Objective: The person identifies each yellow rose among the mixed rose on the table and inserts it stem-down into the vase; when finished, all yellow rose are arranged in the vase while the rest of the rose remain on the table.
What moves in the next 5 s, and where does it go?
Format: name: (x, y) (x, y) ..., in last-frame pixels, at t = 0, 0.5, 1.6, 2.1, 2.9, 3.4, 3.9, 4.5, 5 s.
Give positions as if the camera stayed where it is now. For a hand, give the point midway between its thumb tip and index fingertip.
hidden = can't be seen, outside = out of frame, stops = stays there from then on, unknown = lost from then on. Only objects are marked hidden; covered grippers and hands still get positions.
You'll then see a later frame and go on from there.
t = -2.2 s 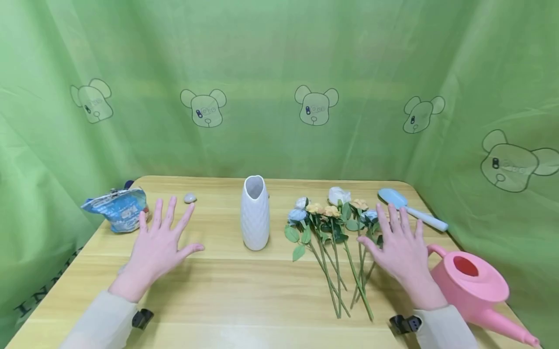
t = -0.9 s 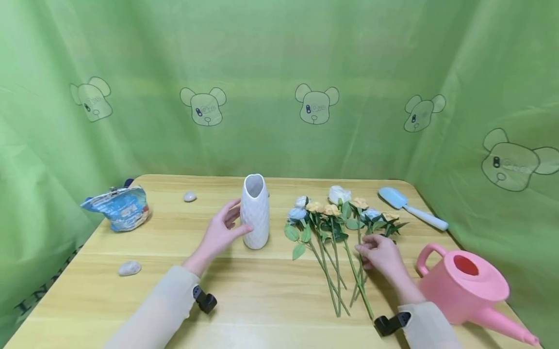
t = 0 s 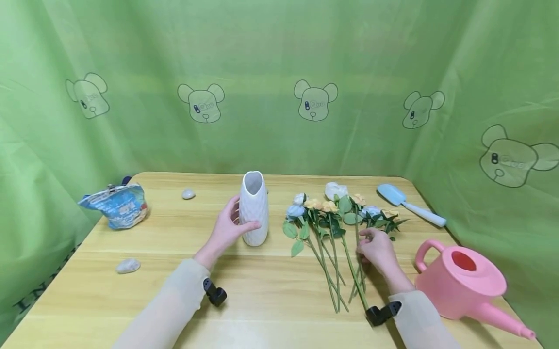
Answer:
yellow rose: (357, 200) (357, 179) (308, 76) (282, 61) (251, 171) stops
right hand: (372, 240) (370, 227) (297, 154) (276, 148) (284, 189) (318, 199) (342, 216) (336, 238) (332, 243)

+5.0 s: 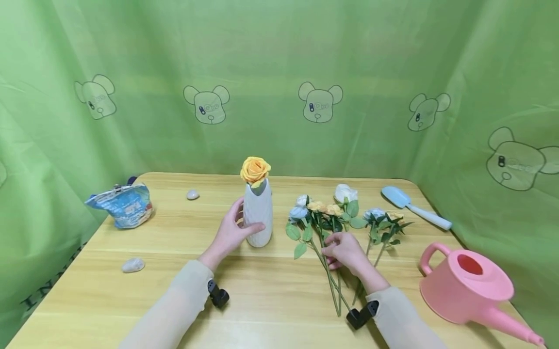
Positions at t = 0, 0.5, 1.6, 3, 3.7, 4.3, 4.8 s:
yellow rose: (317, 207) (324, 175) (330, 34) (243, 159) stops
right hand: (336, 245) (339, 221) (305, 112) (313, 178) (351, 206) (352, 235) (346, 242)

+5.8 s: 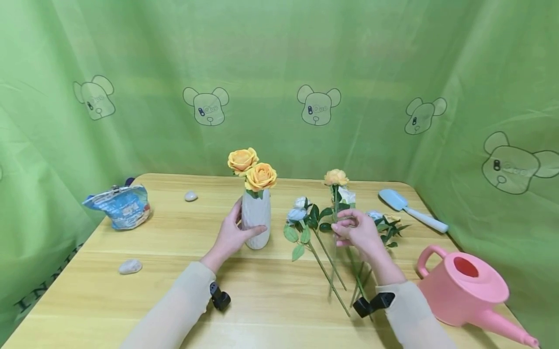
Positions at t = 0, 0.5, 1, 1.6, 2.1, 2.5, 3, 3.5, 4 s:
yellow rose: (335, 178) (345, 124) (343, 49) (303, 58) (277, 90) (256, 128) stops
right hand: (347, 220) (345, 176) (327, 117) (298, 119) (282, 143) (285, 168) (309, 172) (336, 180) (366, 205)

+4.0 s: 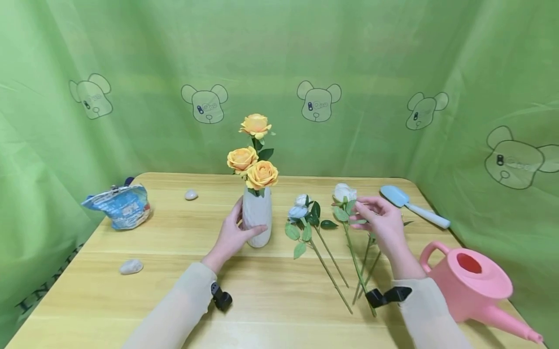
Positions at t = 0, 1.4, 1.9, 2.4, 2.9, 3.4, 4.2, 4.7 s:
yellow rose: hidden (396, 216) (393, 214) (394, 204) (400, 179) (396, 131) (380, 56) hidden
right hand: (368, 203) (390, 250) (390, 251) (394, 245) (393, 223) (374, 191) (329, 126) unknown

